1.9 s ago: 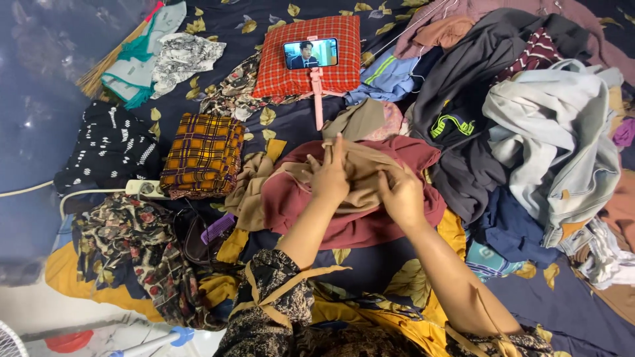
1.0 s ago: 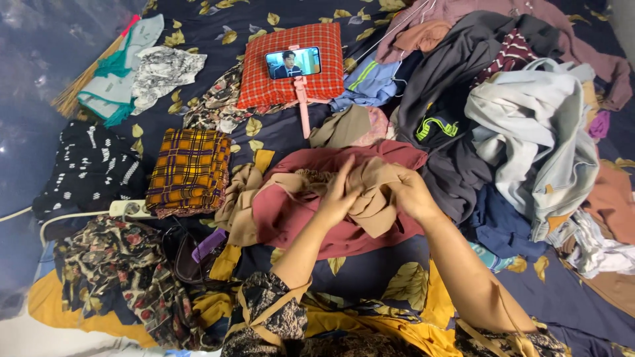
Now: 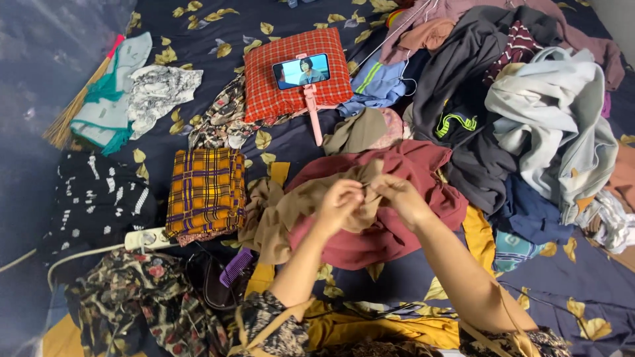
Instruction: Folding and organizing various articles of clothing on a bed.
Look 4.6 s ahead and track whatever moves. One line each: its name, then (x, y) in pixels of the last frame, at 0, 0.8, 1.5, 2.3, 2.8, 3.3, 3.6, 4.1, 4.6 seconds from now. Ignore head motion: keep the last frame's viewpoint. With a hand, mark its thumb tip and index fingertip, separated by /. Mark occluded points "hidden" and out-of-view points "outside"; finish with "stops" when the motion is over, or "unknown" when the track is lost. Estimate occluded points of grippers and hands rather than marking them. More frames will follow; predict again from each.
maroon and tan dress: (367, 206) (356, 206) (366, 206) (379, 201) (381, 209) (379, 204) (375, 203) (364, 208) (371, 201)
left hand: (360, 197)/(359, 186) (361, 225)/(359, 220) (348, 234)/(355, 230) (372, 238)/(372, 231) (423, 188)/(414, 170) (338, 215)/(324, 198) (360, 214)/(358, 200) (367, 223)/(352, 221) (310, 193)/(312, 190)
right hand: (377, 185)/(371, 184) (380, 162)/(375, 171) (373, 171)/(368, 179) (408, 180)/(405, 189) (402, 187)/(398, 151) (471, 150)/(474, 136) (381, 212)/(371, 195) (407, 186)/(397, 189) (466, 143)/(447, 149)

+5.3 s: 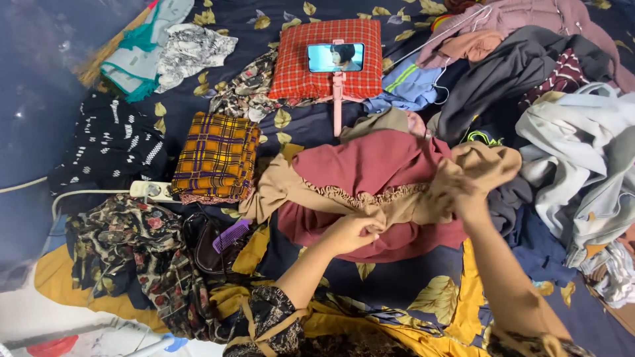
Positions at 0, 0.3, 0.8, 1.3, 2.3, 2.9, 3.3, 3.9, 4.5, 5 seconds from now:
maroon and tan dress: (372, 193) (375, 194) (376, 192) (369, 200) (360, 208) (361, 210) (363, 211) (370, 199) (374, 199) (373, 194)
left hand: (377, 234)/(382, 225) (334, 196)/(336, 191) (329, 227)/(326, 204) (316, 215)/(315, 215) (308, 207)/(306, 189) (271, 160)/(276, 147) (290, 189)/(284, 159) (265, 137)/(269, 131) (314, 176)/(303, 172) (290, 154)/(289, 156)
right hand: (449, 189)/(448, 179) (393, 204)/(391, 194) (365, 237)/(364, 217) (367, 245)/(369, 235) (405, 223)/(407, 206) (459, 174)/(465, 167) (415, 214)/(439, 196) (452, 173)/(462, 171) (421, 194)/(424, 202) (419, 182)/(436, 185)

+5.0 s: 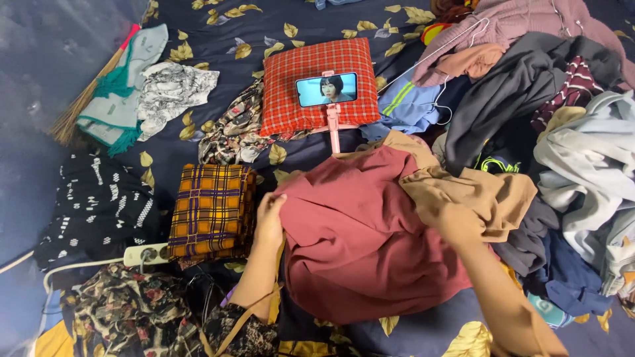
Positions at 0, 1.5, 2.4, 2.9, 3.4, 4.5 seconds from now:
maroon and tan dress: (377, 230) (373, 259) (382, 291) (392, 185) (478, 109) (430, 246)
left hand: (284, 197)/(282, 198) (240, 235)/(235, 227) (223, 259)/(224, 235) (194, 106)/(199, 92) (217, 168)/(229, 152) (258, 248)/(258, 237)
right hand: (424, 211)/(442, 210) (514, 221)/(503, 214) (560, 272)/(548, 250) outside outside (613, 227)/(611, 233)

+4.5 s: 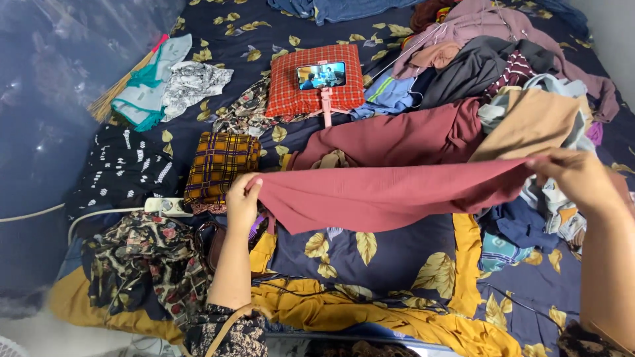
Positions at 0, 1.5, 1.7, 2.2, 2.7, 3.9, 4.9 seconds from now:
maroon and tan dress: (397, 178) (377, 170) (361, 178) (318, 189) (308, 200) (304, 208) (300, 202)
left hand: (262, 181)/(262, 176) (316, 208)/(310, 181) (280, 219)/(276, 190) (186, 230)/(173, 203) (191, 231)/(182, 208) (183, 312)/(177, 286) (179, 223)/(177, 215)
right hand: (537, 160)/(538, 166) (332, 212)/(323, 202) (335, 213)/(322, 207) (364, 202)/(353, 191) (397, 135)/(390, 131) (277, 159)/(271, 161) (397, 132)/(392, 124)

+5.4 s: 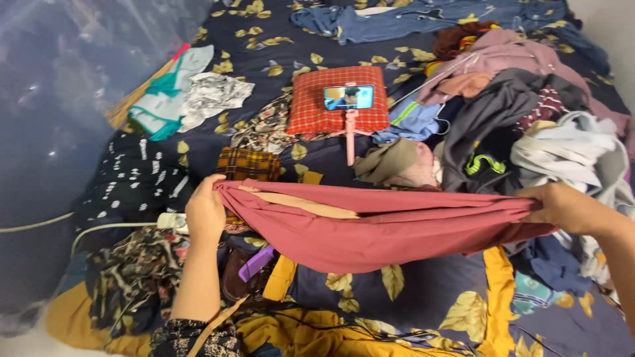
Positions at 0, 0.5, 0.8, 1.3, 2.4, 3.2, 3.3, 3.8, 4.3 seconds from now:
maroon and tan dress: (372, 226) (392, 219) (397, 220) (406, 231) (427, 249) (413, 234) (413, 229) (421, 223) (413, 227)
left hand: (216, 191)/(221, 176) (236, 180)/(236, 168) (242, 189)/(241, 180) (253, 210)/(264, 206) (252, 177)/(252, 167) (270, 176)/(263, 174) (271, 174)/(264, 172) (299, 172)/(286, 155) (355, 223)/(355, 205)
right hand: (522, 219)/(515, 203) (548, 208)/(541, 198) (538, 197)/(536, 192) (572, 221)/(563, 205) (628, 234)/(625, 221) (551, 184)/(554, 181) (548, 181)/(552, 179) (530, 181)/(534, 174) (538, 199)/(542, 185)

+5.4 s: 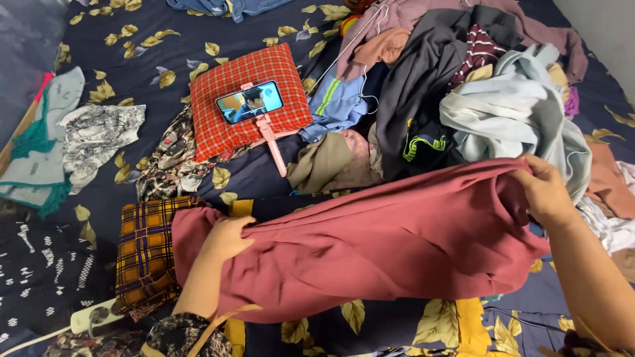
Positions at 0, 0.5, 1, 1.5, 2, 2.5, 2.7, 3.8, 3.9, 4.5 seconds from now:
maroon and tan dress: (372, 243) (365, 251) (369, 260) (356, 274) (360, 276) (376, 244) (371, 235) (371, 238) (376, 238) (365, 226)
left hand: (253, 238)/(253, 219) (230, 239)/(227, 226) (225, 277)/(220, 261) (248, 249)/(246, 239) (259, 270)/(260, 246) (264, 234)/(258, 224) (262, 228)/(257, 216) (257, 247)/(254, 237) (256, 249)/(258, 233) (219, 233)/(218, 214)
right hand: (509, 172)/(505, 173) (521, 187)/(514, 174) (552, 236)/(559, 225) (514, 242)/(515, 230) (503, 262)/(500, 240) (551, 176)/(555, 188) (555, 161)/(560, 164) (380, 223)/(388, 216) (342, 244)/(347, 225) (349, 226)/(346, 202)

